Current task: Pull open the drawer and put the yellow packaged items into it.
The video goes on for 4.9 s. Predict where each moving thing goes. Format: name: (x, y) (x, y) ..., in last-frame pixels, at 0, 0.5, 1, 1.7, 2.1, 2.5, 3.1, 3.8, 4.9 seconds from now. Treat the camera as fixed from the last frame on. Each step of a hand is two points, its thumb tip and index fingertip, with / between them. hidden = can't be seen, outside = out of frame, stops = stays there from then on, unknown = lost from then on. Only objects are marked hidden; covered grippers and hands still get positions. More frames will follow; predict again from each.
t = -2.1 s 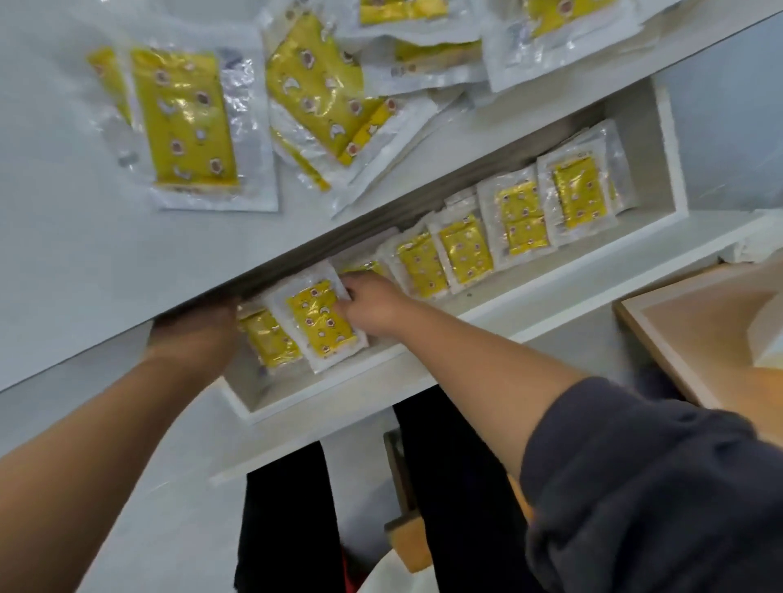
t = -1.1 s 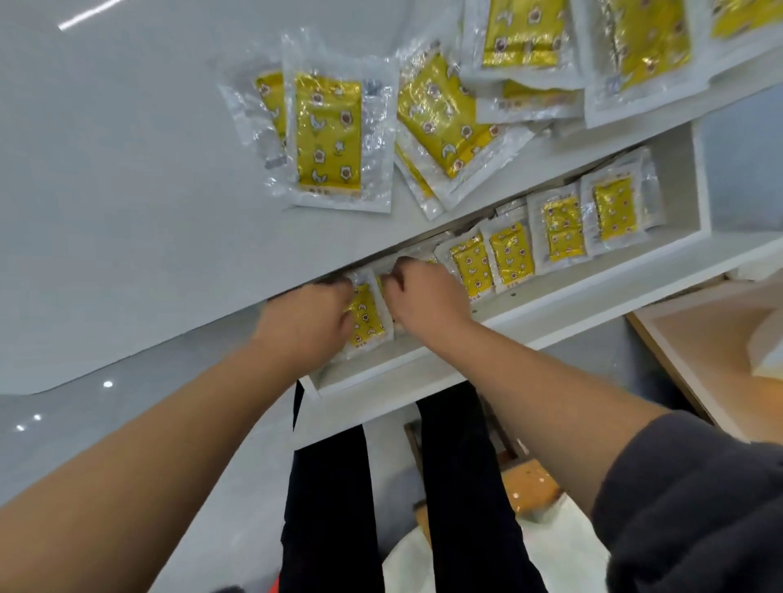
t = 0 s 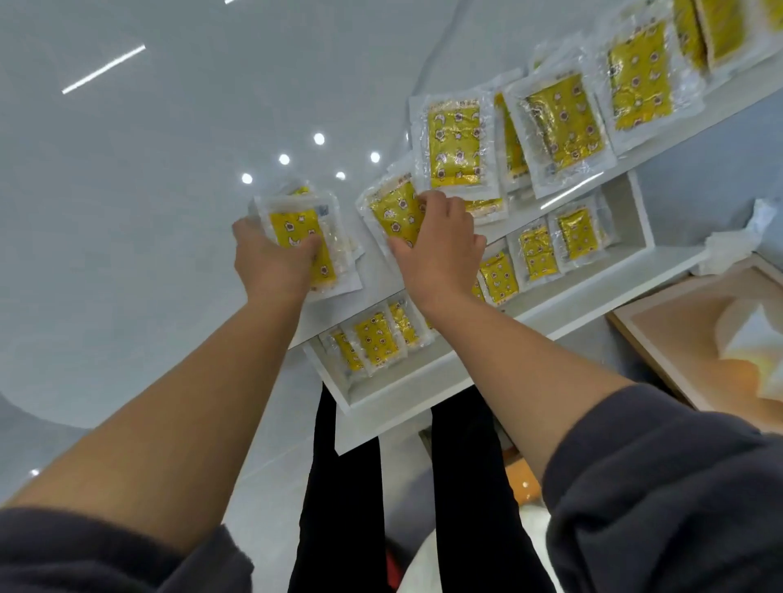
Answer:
small stack of yellow packets: (303, 247) (286, 253) (282, 265) (324, 327) (389, 350) (408, 322) (395, 335) (414, 326) (480, 291)
yellow packet in clear wrapper: (399, 210) (365, 242) (362, 248) (407, 303) (483, 303) (474, 290) (453, 301) (466, 295) (518, 267)
left hand: (319, 234)/(271, 219) (304, 244)/(294, 231) (298, 254)/(287, 239) (340, 324)/(339, 309) (398, 342)/(393, 335) (413, 312)/(393, 312) (394, 326)/(382, 328) (421, 314)/(412, 308) (472, 282)/(474, 281)
right hand: (391, 232)/(421, 197) (361, 259)/(392, 213) (356, 263)/(403, 226) (396, 315)/(390, 305) (469, 311)/(472, 295) (480, 294)/(470, 281) (457, 304)/(464, 279) (478, 294)/(491, 294) (519, 255)/(517, 251)

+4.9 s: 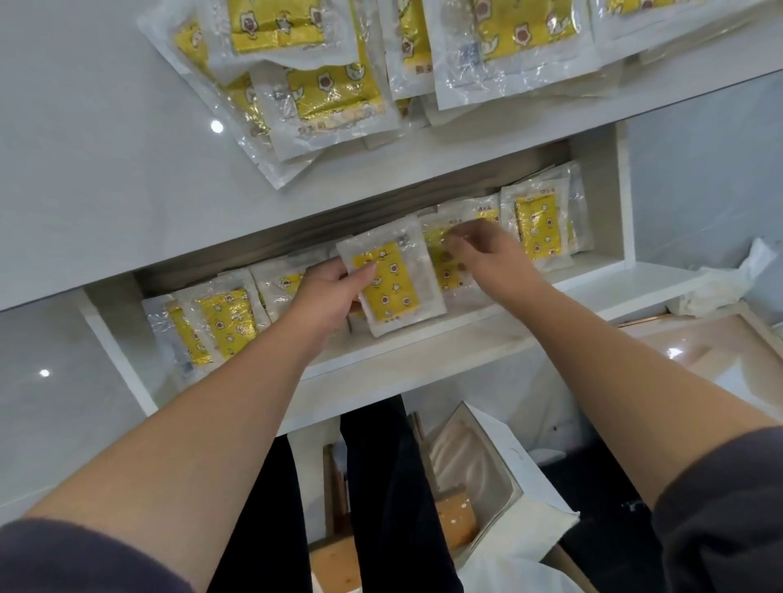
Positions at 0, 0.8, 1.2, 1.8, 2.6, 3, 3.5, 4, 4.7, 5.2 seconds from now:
small stack of yellow packets: (388, 281) (447, 260) (463, 259) hidden hidden hidden hidden hidden hidden hidden
yellow packet in clear wrapper: (445, 257) (495, 230) stops
small stack of yellow packets: (276, 24) (276, 24) (276, 24) (276, 24) (219, 12) (109, 7) (71, 24) (116, 48) (115, 42) (104, 63)
small stack of yellow packets: (330, 88) (330, 88) (330, 88) (330, 88) (330, 88) (330, 88) (186, 72) (214, 98) (240, 81) (268, 108)
yellow packet in clear wrapper: (524, 27) (524, 27) (524, 27) (524, 27) outside outside stops
left hand: (375, 266)/(378, 264) (420, 255)/(431, 219) (458, 251)/(464, 212) (193, 30)/(164, 74) (221, 43)/(206, 17) (118, 47)/(81, 8) (74, 53)/(45, 30) (111, 78)/(86, 32) (121, 85)/(114, 45) (112, 106)/(98, 65)
right hand: (448, 238)/(451, 234) (533, 240)/(540, 234) (539, 233)/(541, 176) (323, 149)/(294, 75) (364, 84)/outside (248, 109)/(248, 34) (231, 63)/(310, 9) (242, 69)/(278, 110) (140, 58)/(249, 88) (227, 107)/(267, 109)

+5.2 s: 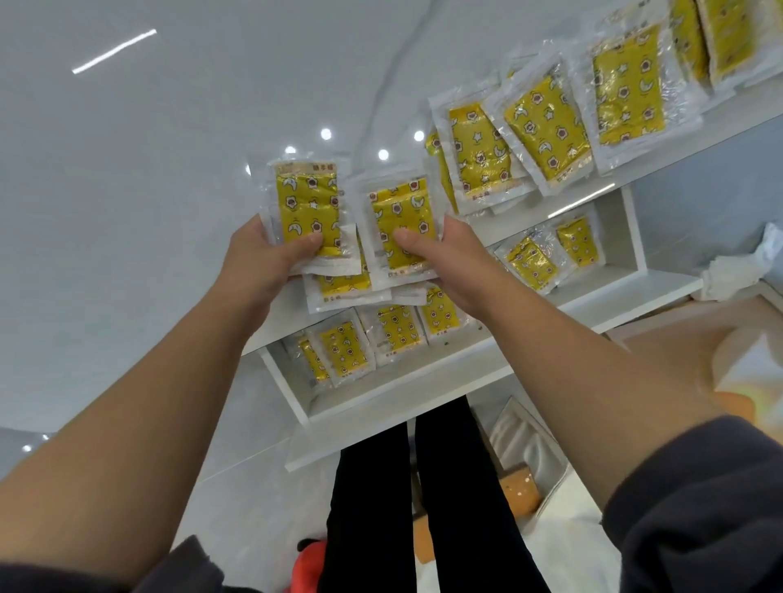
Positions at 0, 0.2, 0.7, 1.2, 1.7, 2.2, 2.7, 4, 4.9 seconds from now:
small stack of yellow packets: (308, 209) (334, 255) (432, 309) (443, 289) (443, 286) (449, 291) (436, 287) (409, 320) (410, 330)
small stack of yellow packets: (403, 223) (422, 269) (510, 274) (514, 242) (574, 233) (577, 231) (560, 253) (585, 242) (585, 242)
left hand: (321, 236)/(314, 215) (342, 280)/(337, 261) (443, 323)/(429, 314) (458, 301)/(436, 294) (457, 296)/(446, 289) (463, 303)/(451, 295) (448, 297)/(438, 293) (405, 325)/(405, 331) (419, 318)/(406, 277)
right hand: (390, 231)/(392, 217) (418, 285)/(410, 273) (507, 285)/(503, 278) (522, 246)/(514, 239) (574, 241)/(567, 232) (583, 238)/(583, 237) (556, 259)/(552, 252) (486, 287)/(481, 283) (469, 304)/(441, 266)

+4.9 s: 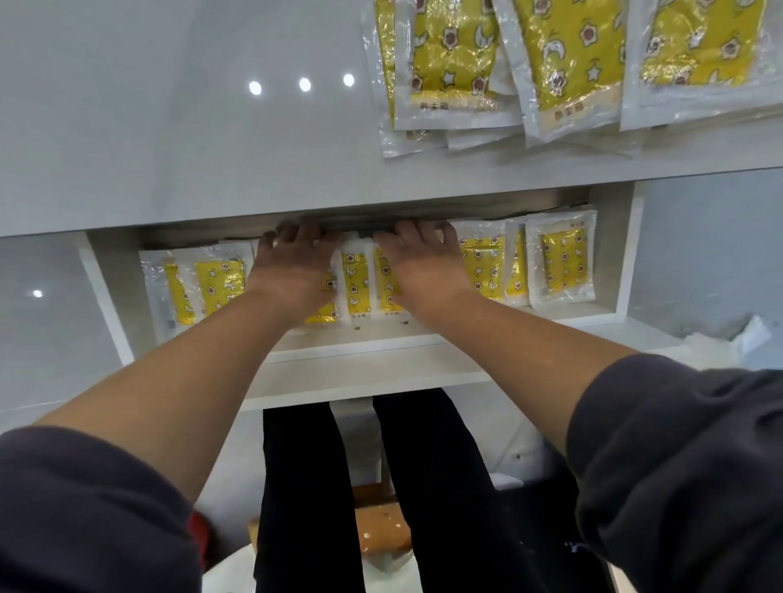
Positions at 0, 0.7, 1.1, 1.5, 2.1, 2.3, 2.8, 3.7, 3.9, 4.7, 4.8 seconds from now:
yellow packet in clear wrapper: (569, 49) (569, 49) (437, 45) (302, 98) (259, 74) (184, 49) (108, 71) (192, 42) (156, 27) (90, 170) (109, 238)
yellow packet in clear wrapper: (701, 42) (701, 42) (701, 42) (432, 83) (377, 94) (390, 100) (396, 98) (380, 99) (360, 66) (374, 67) (390, 112)
small stack of yellow packets: (453, 51) (453, 51) (356, 44) (216, 58) (221, 47) stops
left hand: (334, 286)/(335, 229) (441, 17)/(351, 11) (387, 59)/(360, 82) (215, 54)/(138, 33) (283, 62)/(201, 43) (184, 30)/(156, 31) (108, 43)/(111, 75) (172, 20)/(151, 34) (143, 1)/(113, 19) (89, 151)/(93, 160) (116, 223)/(107, 226)
right hand: (402, 289)/(382, 229) (538, 92)/outside (418, 170)/(425, 35) (356, 113)/(384, 16) (335, 94)/(389, 18) (343, 101)/(415, 15) (329, 120)/outside (338, 64)/(406, 67) (340, 74)/(378, 62) (319, 77)/(354, 60) (306, 106)/(343, 80)

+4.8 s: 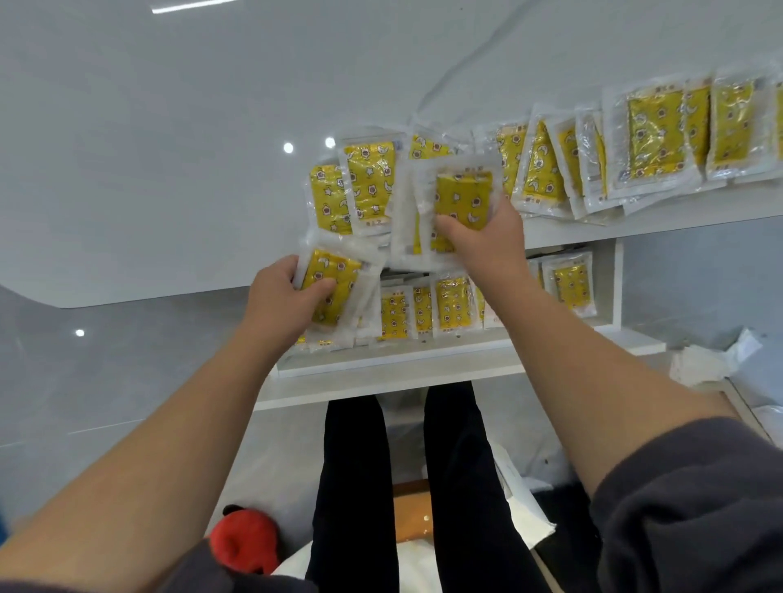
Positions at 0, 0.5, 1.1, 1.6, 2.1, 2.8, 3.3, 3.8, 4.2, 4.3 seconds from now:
yellow packet in clear wrapper: (329, 285) (315, 319) (288, 314) (307, 316) (305, 312) (306, 322) stops
yellow packet in clear wrapper: (462, 208) (420, 302) (377, 305) (431, 310) (424, 302) (416, 309) (419, 310) (427, 314) stops
left hand: (330, 277)/(326, 279) (312, 310)/(297, 305) (277, 327)/(269, 317) (294, 335)/(261, 309) (344, 325)/(331, 271) (361, 317)/(360, 277) (407, 314)/(402, 266) (423, 307)/(424, 267) (421, 304)/(422, 293) (416, 290)/(418, 289)
right hand: (434, 218)/(450, 203) (403, 307)/(418, 299) (370, 315)/(386, 305) (432, 315)/(443, 323) (420, 312)/(422, 257) (435, 306)/(439, 268) (433, 289)/(423, 259) (455, 300)/(454, 268) (459, 307)/(446, 283) (452, 296)/(438, 286)

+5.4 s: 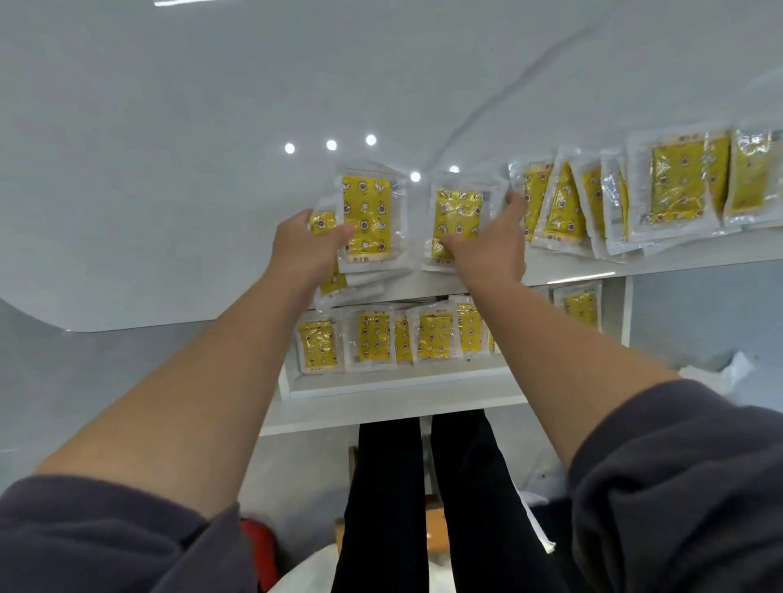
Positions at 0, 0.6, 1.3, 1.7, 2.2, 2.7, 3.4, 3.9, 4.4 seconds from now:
small stack of yellow packets: (365, 220) (392, 227) (410, 228) (435, 300) (490, 337) (506, 322) (498, 324) (492, 323) (507, 321)
yellow packet in clear wrapper: (456, 223) (450, 224) (462, 225) (508, 298) (559, 327) (564, 318) (574, 309) (576, 314) (572, 317)
left hand: (359, 219)/(336, 209) (396, 227)/(381, 215) (403, 222)/(374, 211) (434, 296)/(426, 288) (485, 330)/(442, 315) (498, 312)/(457, 305) (497, 307)/(462, 291) (471, 311)/(454, 292) (478, 334)/(471, 277)
right hand: (442, 233)/(507, 197) (444, 233)/(437, 230) (455, 225)/(467, 218) (505, 305)/(499, 280) (552, 332)/(554, 313) (564, 319)/(570, 312) (588, 310)/(583, 306) (603, 314)/(606, 288) (559, 328)/(547, 274)

